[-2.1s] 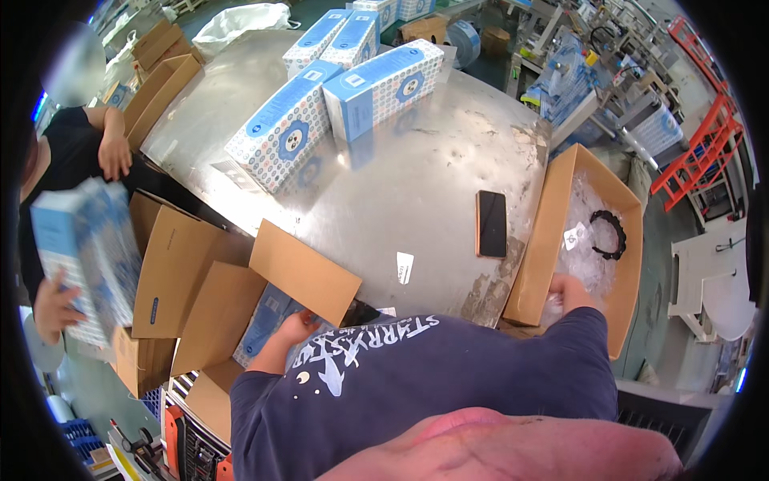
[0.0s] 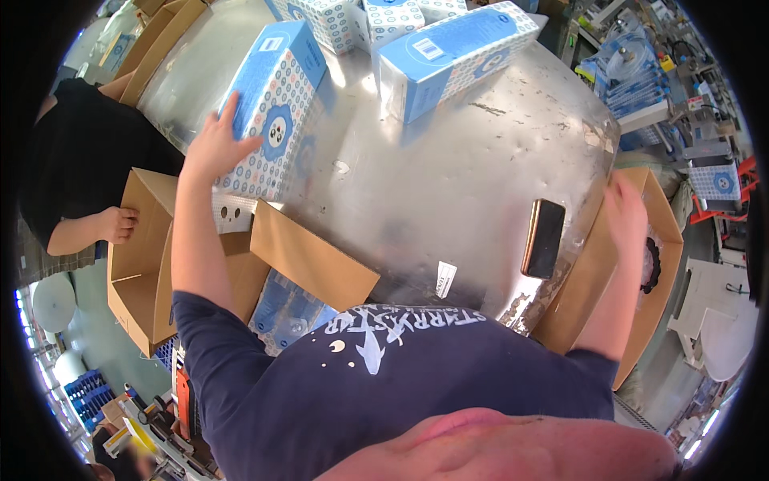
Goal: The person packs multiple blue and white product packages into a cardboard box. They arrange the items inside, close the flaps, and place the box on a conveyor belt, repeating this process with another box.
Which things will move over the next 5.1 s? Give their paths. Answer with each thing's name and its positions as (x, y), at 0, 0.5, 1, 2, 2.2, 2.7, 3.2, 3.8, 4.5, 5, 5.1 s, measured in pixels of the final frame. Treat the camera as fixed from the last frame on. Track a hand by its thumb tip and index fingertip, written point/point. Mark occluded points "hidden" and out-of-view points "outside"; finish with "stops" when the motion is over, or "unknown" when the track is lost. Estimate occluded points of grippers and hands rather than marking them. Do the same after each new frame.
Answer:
brown cardboard box: (288, 289) (288, 289) (288, 289) (288, 289) (288, 289) (288, 289) (271, 339) (263, 354) (287, 306) (204, 386) (199, 388)
bunch of three blue and white packages: (361, 82) (382, 70) (411, 147) (238, 354) (266, 366) (274, 362) (277, 355) (271, 363) hidden hidden hidden
left hand: (257, 139)/(236, 96) (277, 90)/(256, 61) (367, 149)/(338, 91) (103, 408)/(96, 371) (217, 369)/(203, 349) (281, 386)/(237, 350) (228, 397)/(216, 393) (306, 427)/(284, 389) (231, 351)/(223, 339) (193, 398)/(180, 396) (188, 401)/(176, 400)
right hand: (602, 200)/(608, 180) (410, 41)/(406, 37) (454, 105)/(464, 85) (398, 367)/(373, 336) (352, 379)/(334, 357) (280, 343)/(249, 320) (295, 347)/(267, 329) (311, 367)/(289, 353) (285, 308)/(283, 277) (192, 373)/(182, 353) (184, 377)/(174, 357)

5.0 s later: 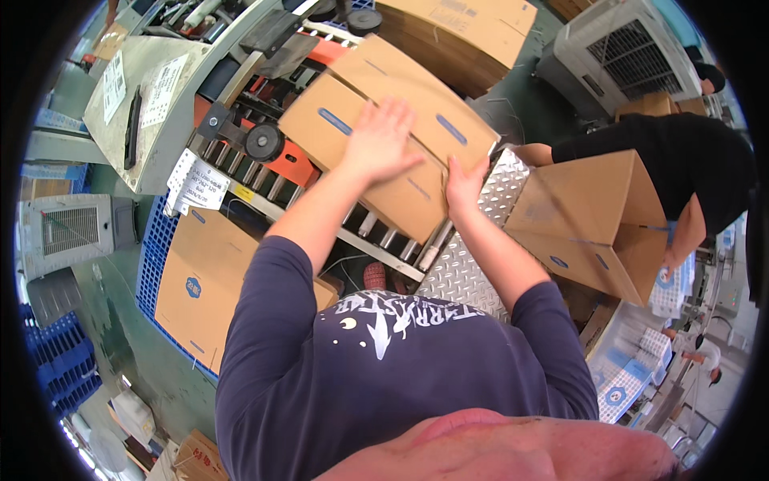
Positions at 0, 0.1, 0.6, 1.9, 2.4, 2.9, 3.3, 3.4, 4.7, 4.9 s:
brown cardboard box: (387, 135) (361, 112) (298, 100) hidden hidden hidden hidden hidden hidden hidden
brown cardboard box: (207, 286) (207, 286) (207, 286) (254, 355) (235, 342) (210, 475) outside outside (577, 395) (560, 378)
left hand: (425, 155)/(417, 113) (410, 131)/(398, 91) (347, 154)/(335, 123) (329, 342)/(328, 331) (325, 344)/(325, 335) (233, 466)/(232, 469) outside (433, 469)/outside (510, 315)/(551, 260) (498, 286)/(490, 224)
right hand: (457, 159)/(487, 150) (444, 131)/(474, 122) (379, 97)/(388, 93) (496, 375)/(497, 368) (452, 380)/(454, 370) (425, 366)/(424, 349) (589, 403)/(605, 402) (593, 388)/(607, 385) (632, 310)/(643, 288) (566, 338)/(586, 319)

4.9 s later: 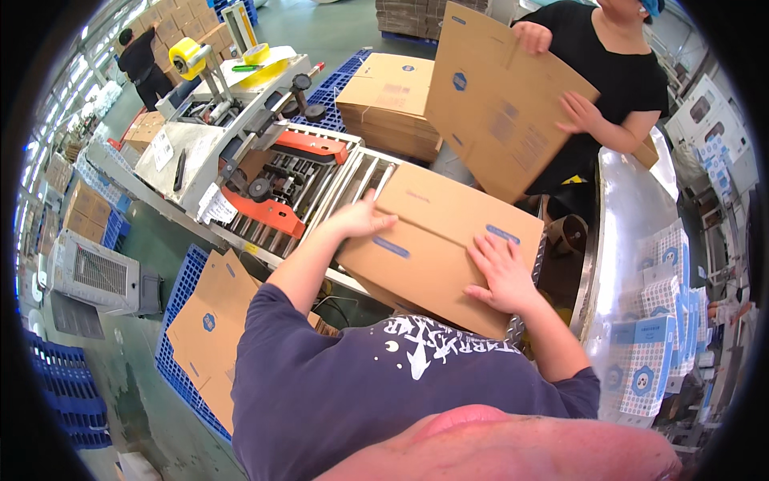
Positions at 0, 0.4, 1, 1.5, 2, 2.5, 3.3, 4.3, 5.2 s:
brown cardboard box: (442, 247) (496, 279) (508, 291) (457, 277) (461, 278) (458, 274) (486, 306) stops
bunch of three blue and white packages: (646, 343) (646, 343) (646, 343) (646, 343) (692, 336) (675, 339) (689, 377) (673, 297) (522, 318)
left hand: (401, 228)/(396, 200) (403, 275)/(404, 281) (453, 296)/(461, 271) (417, 278)/(412, 245) (435, 313)/(431, 301) (453, 311)/(433, 296) (628, 344)/(630, 322) (626, 218)/(625, 202) (484, 313)/(521, 302)
right hand: (492, 267)/(496, 236) (593, 274)/(581, 268) (599, 318)/(605, 294) (570, 339)/(573, 327) (661, 353)/(677, 344) (672, 350)/(684, 342) (642, 387)/(655, 373) (607, 389)/(617, 369) outside

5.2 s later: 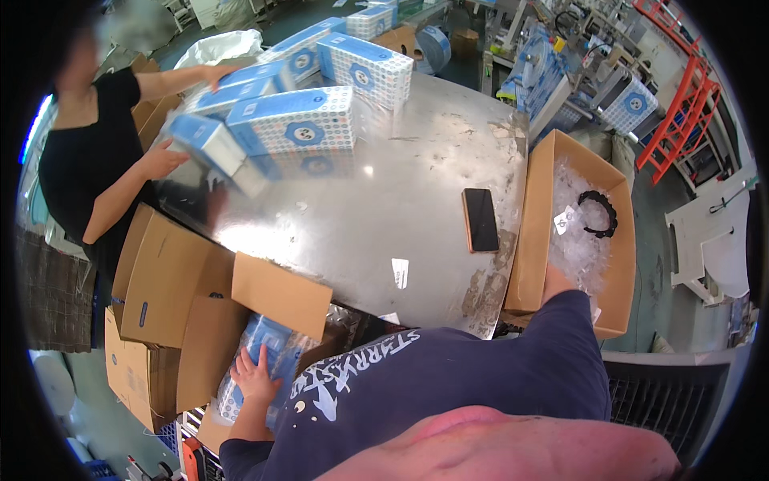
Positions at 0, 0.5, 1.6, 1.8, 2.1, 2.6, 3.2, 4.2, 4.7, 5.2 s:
bunch of three blue and white packages: (267, 367) (269, 370) (285, 363) (285, 363) (285, 363) (285, 363) (285, 363) (285, 363) (285, 363) hidden
bunch of three blue and white packages: (300, 114) (300, 114) (300, 114) (300, 114) (300, 114) (300, 114) (302, 108) (315, 121) (348, 168) (361, 185)
small clear plastic bag: hidden hidden (265, 266) (240, 304) (246, 350) (267, 342) hidden hidden hidden hidden
small clear plastic bag: hidden hidden (264, 254) (239, 290) (233, 305) (523, 156) hidden hidden hidden hidden
left hand: (276, 383)/(261, 348) (266, 396)/(256, 358) (305, 380)/(282, 344) (266, 357)/(257, 321) (238, 347)/(236, 330) (276, 260)/(272, 234) (314, 206)/(299, 184) (310, 205)/(297, 186) (312, 209)/(302, 197) (319, 247)/(314, 227)
right hand: (534, 265)/(536, 268) (535, 282)/(536, 284) (268, 238)/(259, 240) (240, 276)/(234, 279) (239, 298)/(238, 299) (531, 159)/(527, 140) (358, 80)/(338, 61) (342, 90)/(339, 61) (397, 176)/(390, 140) (444, 173)/(425, 175)

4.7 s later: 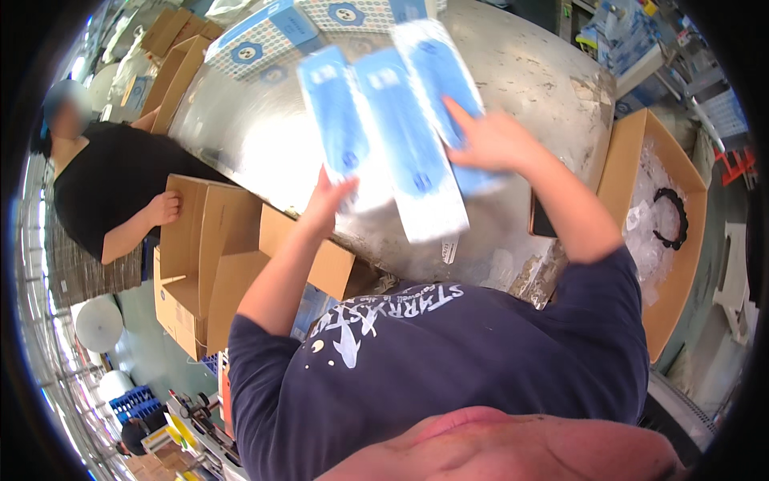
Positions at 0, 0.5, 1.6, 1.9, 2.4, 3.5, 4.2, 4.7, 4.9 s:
brown cardboard box: (300, 271) (300, 271) (300, 271) (300, 271) (280, 335) (242, 385) (232, 417) (247, 429) (253, 434)
brown cardboard box: hidden hidden hidden (325, 480) (325, 480) (325, 480) (325, 480) (363, 466) (370, 469)
bunch of three blue and white packages: (399, 126) (411, 163) (283, 344) (290, 336) (281, 345) hidden hidden hidden hidden
left hand: (353, 175)/(343, 154) (353, 242)/(350, 210) (295, 371)/(260, 334) (276, 366)/(255, 356) (303, 396)/(295, 372) (223, 379)/(214, 378) (251, 409)/(240, 409) (389, 416)/(370, 415) (373, 429)/(362, 428)
right hand: (460, 147)/(455, 96) (519, 154)/(495, 146) (270, 306)/(280, 289) (322, 313)/(290, 295) (298, 332)/(277, 322) (241, 361)/(229, 337) (214, 395)/(210, 383) (374, 335)/(374, 327) (344, 343)/(341, 335)

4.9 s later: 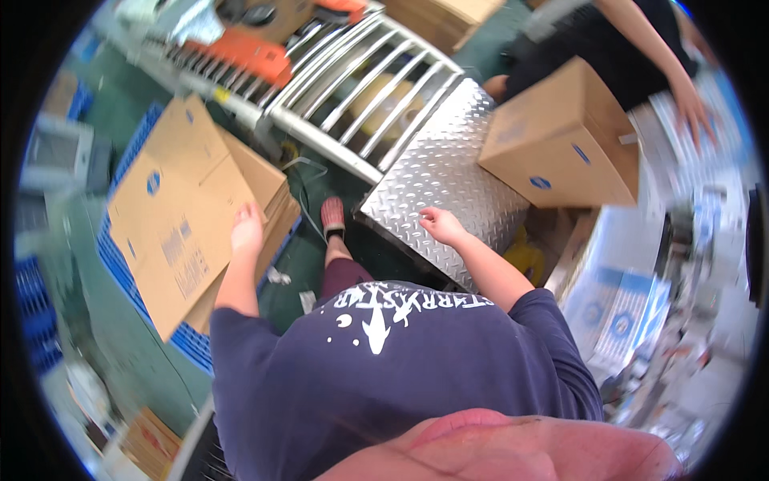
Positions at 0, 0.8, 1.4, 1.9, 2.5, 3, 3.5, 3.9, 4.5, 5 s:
brown cardboard box: (180, 214) (593, 282) (626, 248) (588, 227) (548, 218) (520, 179) (556, 215) (533, 196) (557, 226) (557, 226)
left hand: (252, 221)/(253, 202) outside (549, 82)/(534, 73) (516, 262)/(521, 215) (474, 147)/(476, 117) (381, 92)/(381, 92) (476, 183)/(484, 151) (454, 168)/(461, 138) (599, 281)/(605, 272) unknown
right hand: (420, 222)/(421, 215) (604, 345)/(608, 327) (606, 284)/(611, 296) (552, 214)/(552, 193) (556, 256)/(578, 223) (571, 231)/(552, 215) (602, 252)/(608, 236) (532, 275)/(554, 256) (624, 350)/(624, 353) (630, 330)/(646, 322)

